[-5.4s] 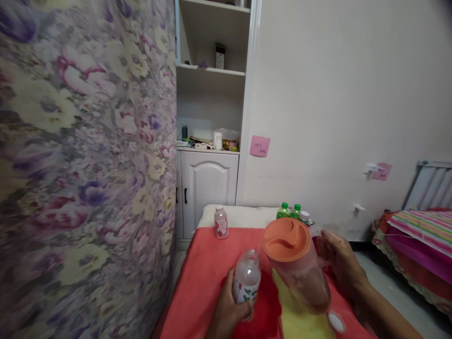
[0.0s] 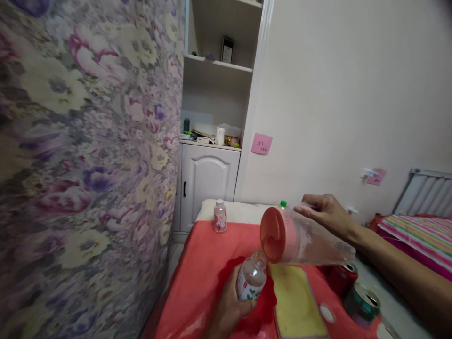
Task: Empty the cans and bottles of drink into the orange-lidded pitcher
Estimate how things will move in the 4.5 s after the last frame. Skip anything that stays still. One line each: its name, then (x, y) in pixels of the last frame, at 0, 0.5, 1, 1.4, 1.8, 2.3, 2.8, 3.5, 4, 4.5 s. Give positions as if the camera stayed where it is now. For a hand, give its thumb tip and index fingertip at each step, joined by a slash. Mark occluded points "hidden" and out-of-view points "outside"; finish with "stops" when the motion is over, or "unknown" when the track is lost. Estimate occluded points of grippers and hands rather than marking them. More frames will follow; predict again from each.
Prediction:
clear pitcher with orange lid: (303, 238) (303, 239) (300, 246) (295, 255) (296, 256) (306, 259) stops
clear bottle with white leaf-print label: hidden (252, 281) (250, 279) (247, 275) (245, 274) (247, 271) (247, 272) (249, 274) (252, 280) (251, 283)
white bottle cap: (327, 313) (327, 313) (327, 313) (327, 313) (327, 313) (327, 313) (328, 307) (325, 334) (273, 288) (271, 278)
right hand: (294, 207)/(314, 217) (293, 208)/(313, 217) (299, 213)/(313, 226) (311, 221)/(316, 238) (322, 238)/(322, 253) (334, 262)/(327, 270) (327, 308)/(323, 296) outside/(311, 325) (268, 303)/(269, 289) (265, 292)/(266, 271)

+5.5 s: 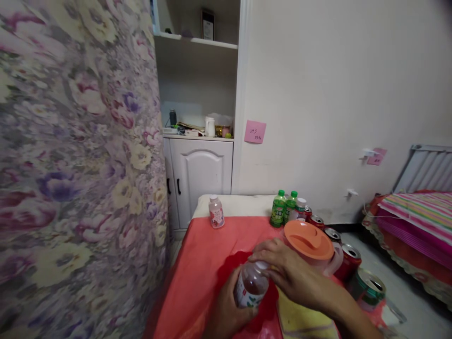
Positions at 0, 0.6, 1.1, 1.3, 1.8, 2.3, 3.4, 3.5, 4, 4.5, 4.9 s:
clear bottle with white leaf-print label: (251, 285) (250, 282) (251, 281) (251, 282) (250, 282) (248, 281) (283, 212) (283, 216) (280, 222) stops
white bottle cap: (261, 264) (259, 259) (259, 259) (259, 259) (258, 262) (257, 261) (289, 196) (288, 201) (285, 208) stops
left hand: (258, 312)/(251, 268) (258, 310)/(252, 266) (262, 309)/(253, 266) (260, 309)/(252, 265) (259, 307)/(251, 266) (261, 306)/(250, 264) (243, 278)/(237, 260) (243, 278)/(237, 259) (246, 279)/(242, 260) (244, 277)/(241, 262) (244, 278)/(241, 265)
right hand: (266, 271)/(248, 263) (256, 273)/(254, 245) (260, 271)/(254, 252) (260, 271)/(261, 259) (259, 275)/(257, 253) (259, 278)/(251, 250) (287, 201)/(285, 198) (286, 204)/(285, 201) (284, 212)/(282, 208) (283, 208)/(280, 202) (278, 200)/(272, 194)

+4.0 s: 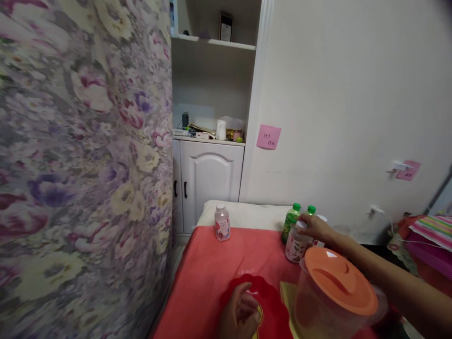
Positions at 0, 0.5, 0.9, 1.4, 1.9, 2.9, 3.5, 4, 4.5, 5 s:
clear bottle with pink label: (222, 224) (222, 224) (222, 224) (219, 229) (220, 231) (248, 322) (253, 324) (256, 326) (258, 330) (258, 331)
white bottle cap: (221, 206) (221, 206) (221, 206) (217, 211) (226, 230) (271, 326) (285, 329) (287, 328) (289, 333) (291, 334)
left hand: (256, 316)/(251, 288) (253, 313)/(249, 290) (253, 315)/(249, 293) (248, 318)/(244, 298) (248, 320)/(245, 298) outside/(242, 290) (256, 335)/(249, 300) outside/(251, 302) outside/(255, 303) outside/(254, 304)
right hand: (301, 229)/(298, 224) (299, 225)/(295, 217) (295, 216)/(287, 208) (219, 229)/(215, 216) (216, 223)/(217, 216) (266, 335)/(257, 306) (281, 337)/(280, 316) outside/(282, 309) outside/(284, 309) outside/(285, 312)

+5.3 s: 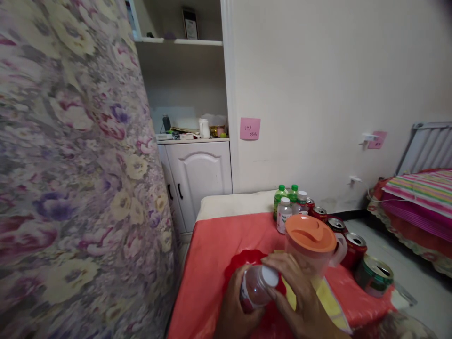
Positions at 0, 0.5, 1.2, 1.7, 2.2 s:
clear bottle with pink label: (254, 288) (254, 287) (249, 279) stops
white bottle cap: (270, 275) (279, 271) (335, 296) (340, 292) (343, 295)
left hand: (259, 304)/(251, 268) (261, 303)/(250, 267) (256, 291)/(242, 262) stops
right hand: (271, 288)/(265, 265) (279, 281)/(272, 258) (336, 283)/(337, 298) (344, 284)/(336, 281) (351, 292)/(344, 287)

